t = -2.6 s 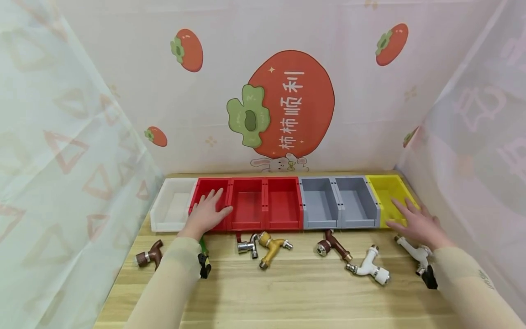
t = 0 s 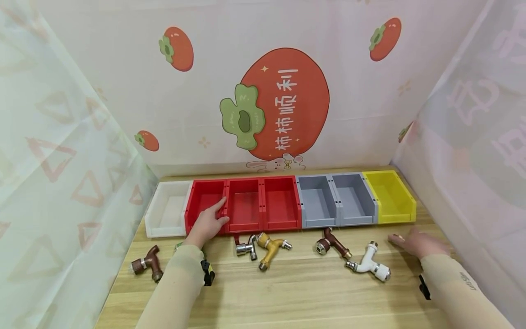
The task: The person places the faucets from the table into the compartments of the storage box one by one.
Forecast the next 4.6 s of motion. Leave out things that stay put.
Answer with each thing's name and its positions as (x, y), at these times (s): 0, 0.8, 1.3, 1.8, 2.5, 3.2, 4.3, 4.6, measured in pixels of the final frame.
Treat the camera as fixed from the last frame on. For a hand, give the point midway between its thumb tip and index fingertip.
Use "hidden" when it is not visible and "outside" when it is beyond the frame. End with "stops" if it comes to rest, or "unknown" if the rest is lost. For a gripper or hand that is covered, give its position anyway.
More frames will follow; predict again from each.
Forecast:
cream long faucet: hidden (415, 238) (412, 239) (411, 238) (414, 202) (393, 189) (383, 190) (384, 194)

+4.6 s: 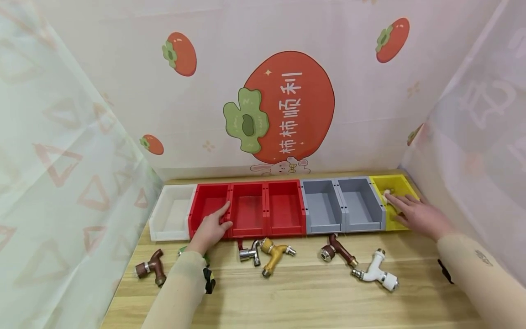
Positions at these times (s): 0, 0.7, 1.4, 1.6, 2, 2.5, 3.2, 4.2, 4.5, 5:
white faucet with round knob: (376, 271) (376, 271) (372, 270) (372, 270) (374, 267) (374, 265) (383, 250) (376, 252) stops
right hand: (385, 207) (377, 235) (362, 259) (360, 261) (362, 264) (363, 265) (365, 259) (360, 255) (358, 253) (358, 250)

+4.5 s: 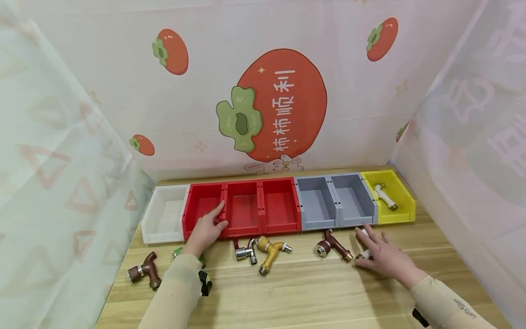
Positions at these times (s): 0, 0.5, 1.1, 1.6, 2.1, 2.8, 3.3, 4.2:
white faucet with round knob: (369, 248) (368, 246) (370, 245) (370, 219) (354, 193) (349, 187) (344, 195) (348, 194)
right hand: (353, 247) (353, 244) (354, 245) (359, 239) (352, 208) (347, 202) (341, 201) (329, 261)

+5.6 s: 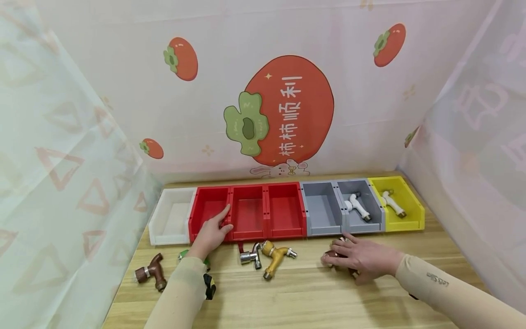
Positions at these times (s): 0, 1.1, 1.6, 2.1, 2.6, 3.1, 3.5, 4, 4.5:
dark brown faucet with brass tip: (339, 253) (327, 212) (323, 204) (322, 202) (321, 209) stops
left hand: (227, 215) (227, 215) (227, 216) (227, 216) (228, 215) (232, 218) (263, 244) (277, 269) (277, 274)
right hand: (336, 268) (325, 228) (320, 220) (318, 217) (317, 217) (312, 209) (305, 205) stops

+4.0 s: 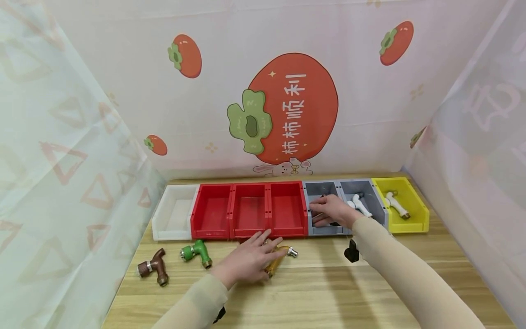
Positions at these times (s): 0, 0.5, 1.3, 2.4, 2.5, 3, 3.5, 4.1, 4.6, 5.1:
yellow faucet: (279, 255) (279, 255) (279, 255) (277, 258) (275, 257) (271, 246) (271, 231) (277, 209) (281, 203) (283, 200)
left hand: (277, 267) (277, 273) (277, 275) (274, 275) (273, 275) (269, 264) (272, 250) (280, 228) (285, 219) (290, 214)

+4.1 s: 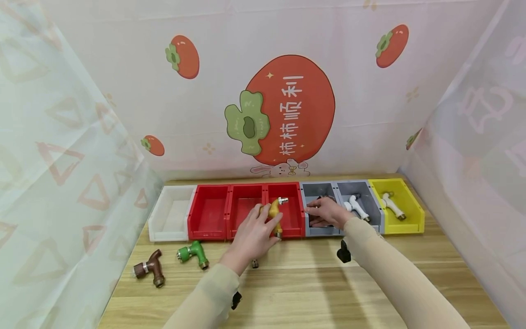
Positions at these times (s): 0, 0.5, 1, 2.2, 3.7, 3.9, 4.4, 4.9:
yellow faucet: (274, 210) (279, 204) (280, 201) (286, 201) (285, 208) stops
left hand: (277, 228) (282, 220) (287, 215) (292, 213) (259, 261) (258, 268) stops

